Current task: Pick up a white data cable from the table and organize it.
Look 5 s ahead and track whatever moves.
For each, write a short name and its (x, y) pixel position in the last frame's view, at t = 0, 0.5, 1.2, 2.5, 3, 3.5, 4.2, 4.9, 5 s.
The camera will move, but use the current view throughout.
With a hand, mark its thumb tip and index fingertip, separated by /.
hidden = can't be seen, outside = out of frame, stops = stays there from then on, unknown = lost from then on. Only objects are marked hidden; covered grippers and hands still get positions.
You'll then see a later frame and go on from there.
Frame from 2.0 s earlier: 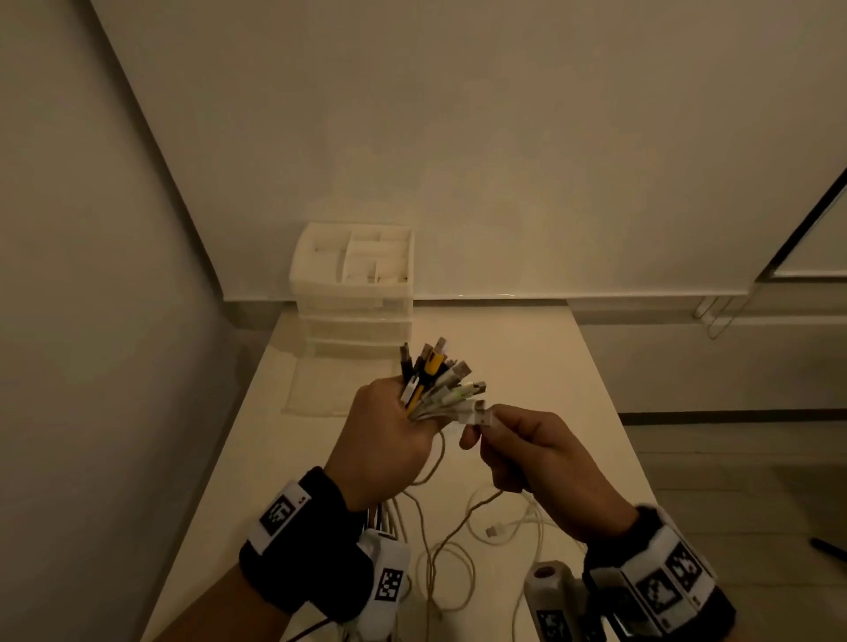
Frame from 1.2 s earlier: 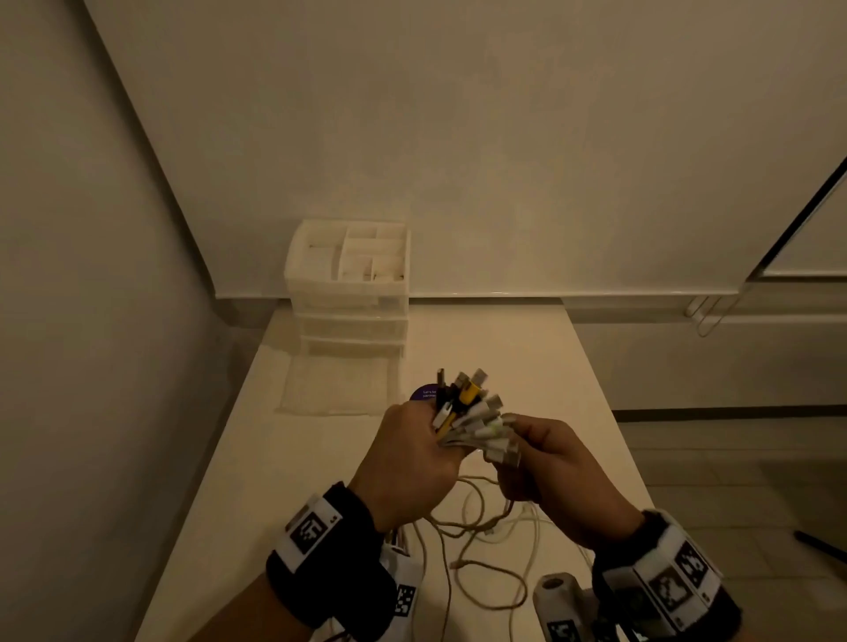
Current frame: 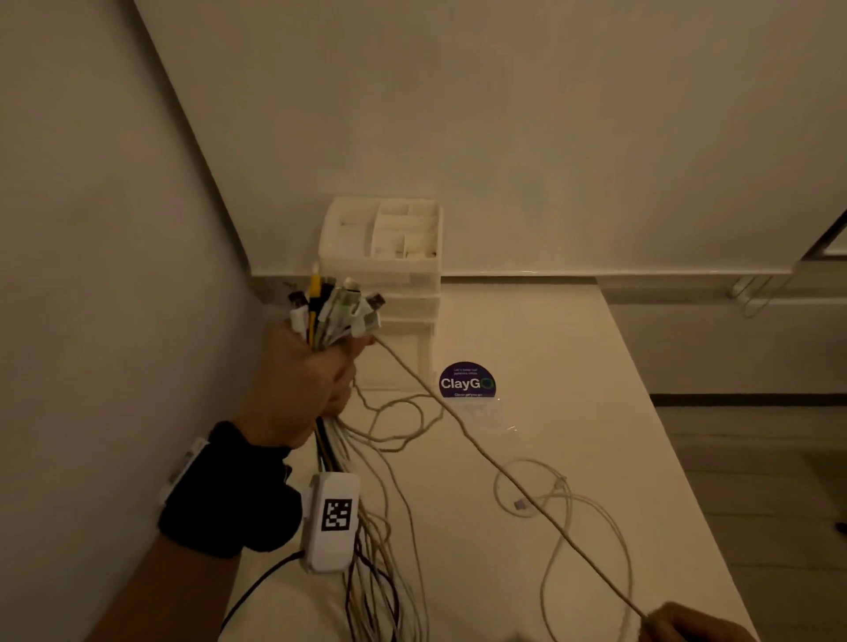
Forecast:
bundle of multicolored data cables: hidden hidden (397, 365) (352, 278) (401, 279) (428, 275) (441, 278) (390, 276) (448, 309)
white data cable: (569, 510) (569, 510) (569, 510) (569, 510) (536, 485) (571, 472) (499, 351) (540, 404) (548, 387)

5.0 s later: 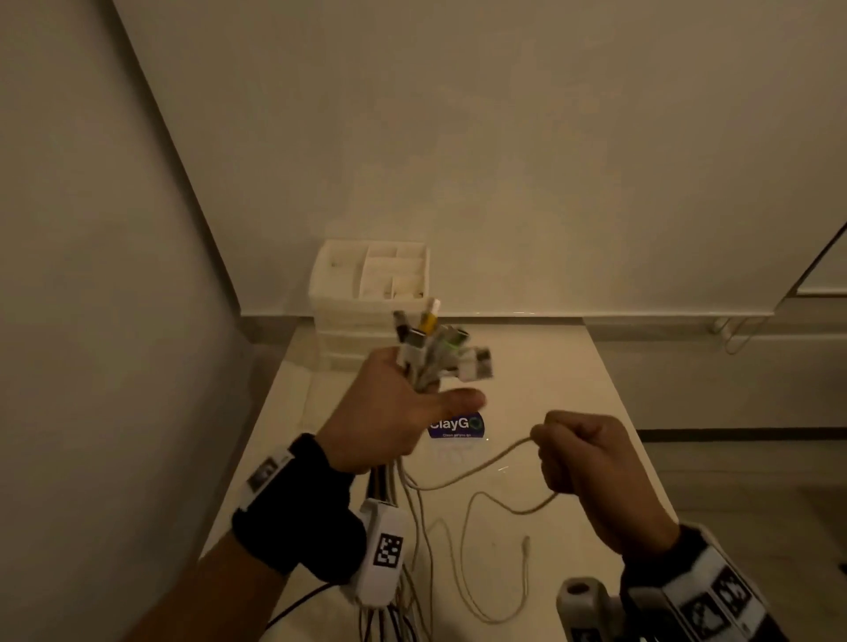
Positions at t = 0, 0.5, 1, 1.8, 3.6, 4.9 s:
bundle of multicolored data cables: (429, 360) (402, 347) (296, 336) (252, 334) (347, 383) (100, 244)
white data cable: (519, 447) (512, 423) (499, 471) (491, 466) outside hidden
left hand: (477, 392)/(474, 379) (439, 367)/(432, 387) (343, 330)/(335, 323) (289, 340)/(305, 358) (395, 389)/(346, 433) (188, 226)/(120, 304)
right hand: (538, 434)/(568, 472) (525, 426)/(523, 474) (523, 460)/(560, 500) (528, 473)/(522, 513) outside/(580, 591) (287, 589)/(325, 621)

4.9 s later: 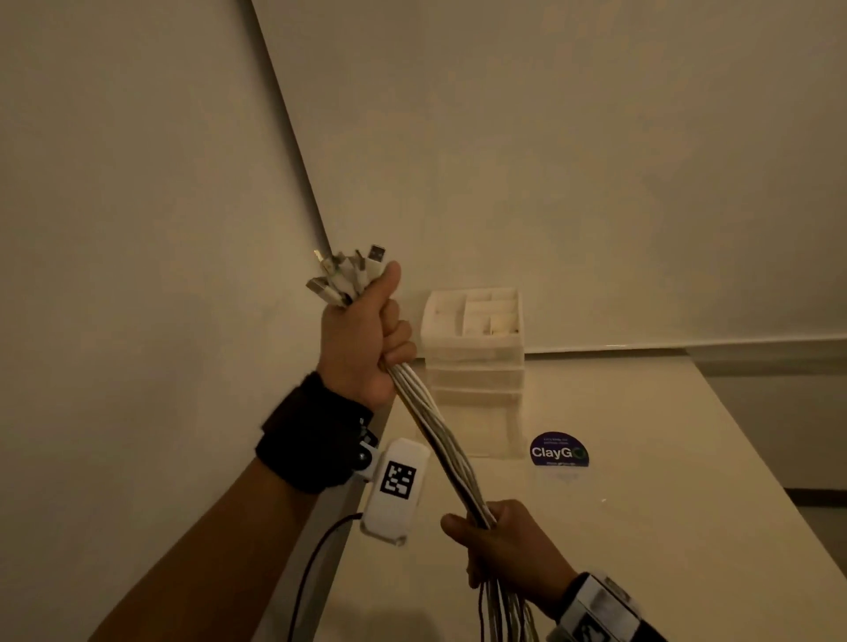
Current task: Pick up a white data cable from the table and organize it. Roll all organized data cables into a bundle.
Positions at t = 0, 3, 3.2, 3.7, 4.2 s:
bundle of multicolored data cables: (352, 285) (485, 403) (497, 379) (492, 336) (444, 298)
left hand: (400, 270)/(371, 311) (500, 359)/(511, 376) (513, 338)/(512, 348) (467, 320)/(472, 334) (419, 280)/(419, 298)
right hand: (441, 522)/(469, 551) (489, 508)/(478, 471) (473, 445)/(497, 475) (460, 444)/(474, 470) (456, 489)/(478, 520)

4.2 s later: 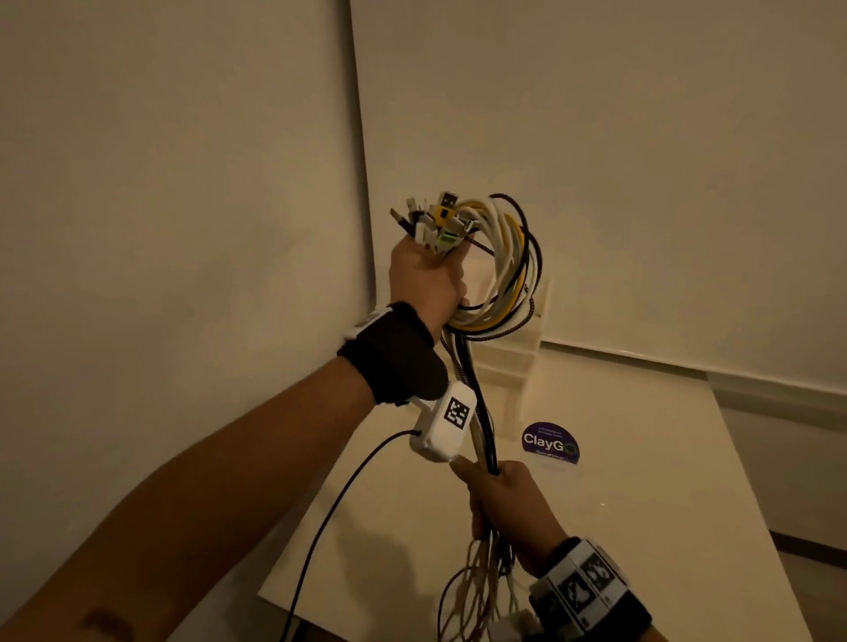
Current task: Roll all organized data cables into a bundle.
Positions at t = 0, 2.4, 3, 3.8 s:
bundle of multicolored data cables: (487, 265) (546, 430) (520, 335) (506, 328)
left hand: (464, 239)/(460, 259) (570, 391)/(572, 387) (496, 297)/(532, 305) (498, 296)/(487, 308)
right hand: (453, 461)/(469, 497) (548, 359)/(542, 304) (492, 420)/(504, 368) (515, 436)/(522, 430)

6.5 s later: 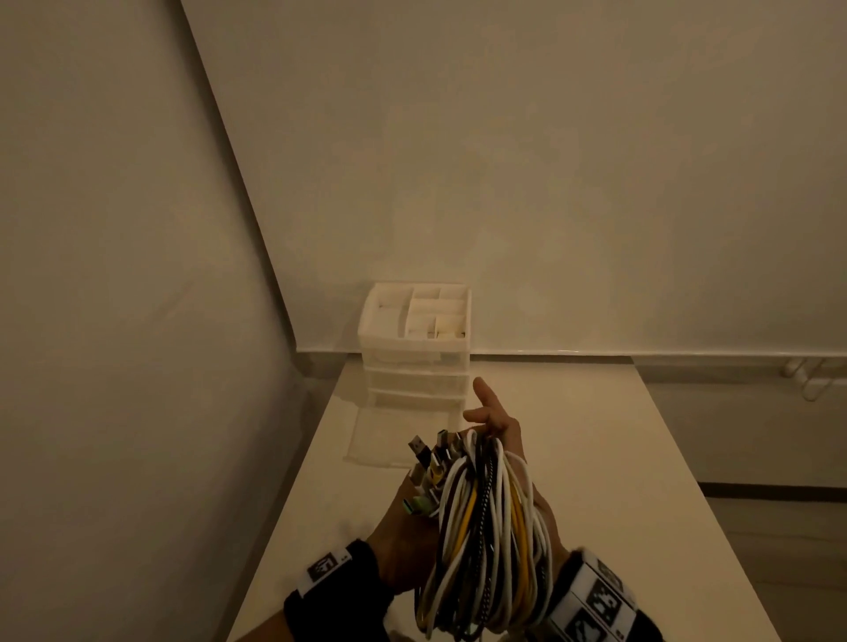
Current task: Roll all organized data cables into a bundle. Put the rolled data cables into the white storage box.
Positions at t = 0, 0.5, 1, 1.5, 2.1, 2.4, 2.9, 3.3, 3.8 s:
bundle of multicolored data cables: hidden hidden (466, 477) (400, 375) (414, 420) (444, 485) (464, 523) (461, 530) (470, 516)

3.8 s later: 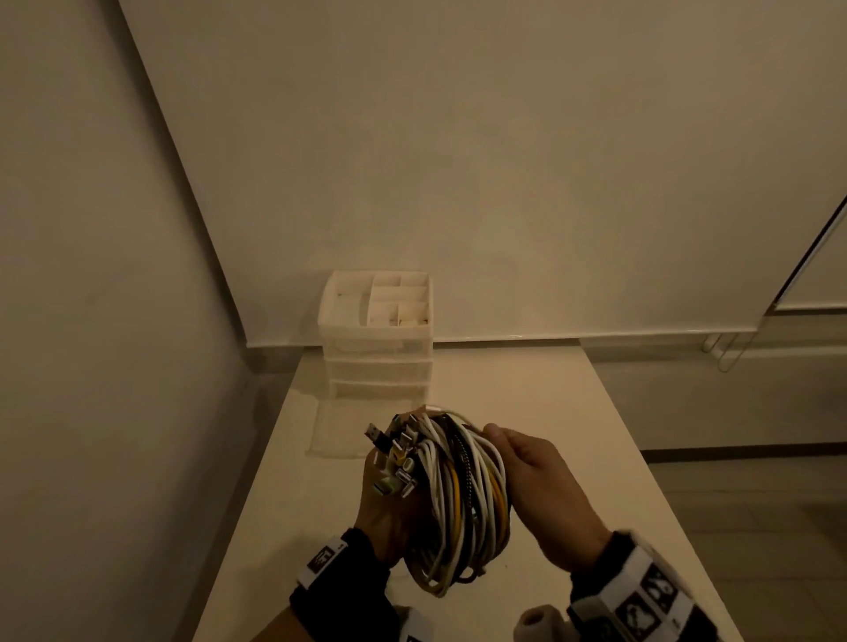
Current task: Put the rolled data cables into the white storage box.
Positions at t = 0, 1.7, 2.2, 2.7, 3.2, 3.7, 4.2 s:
bundle of multicolored data cables: (450, 492) (389, 423) (424, 433) (432, 483) (418, 505) (394, 546) (383, 549)
right hand: (485, 422)/(472, 473) (441, 474)/(443, 403) (440, 465)/(448, 371) (465, 405)/(470, 409) (404, 520)/(412, 468) (411, 545)/(398, 520) (405, 542)/(373, 515)

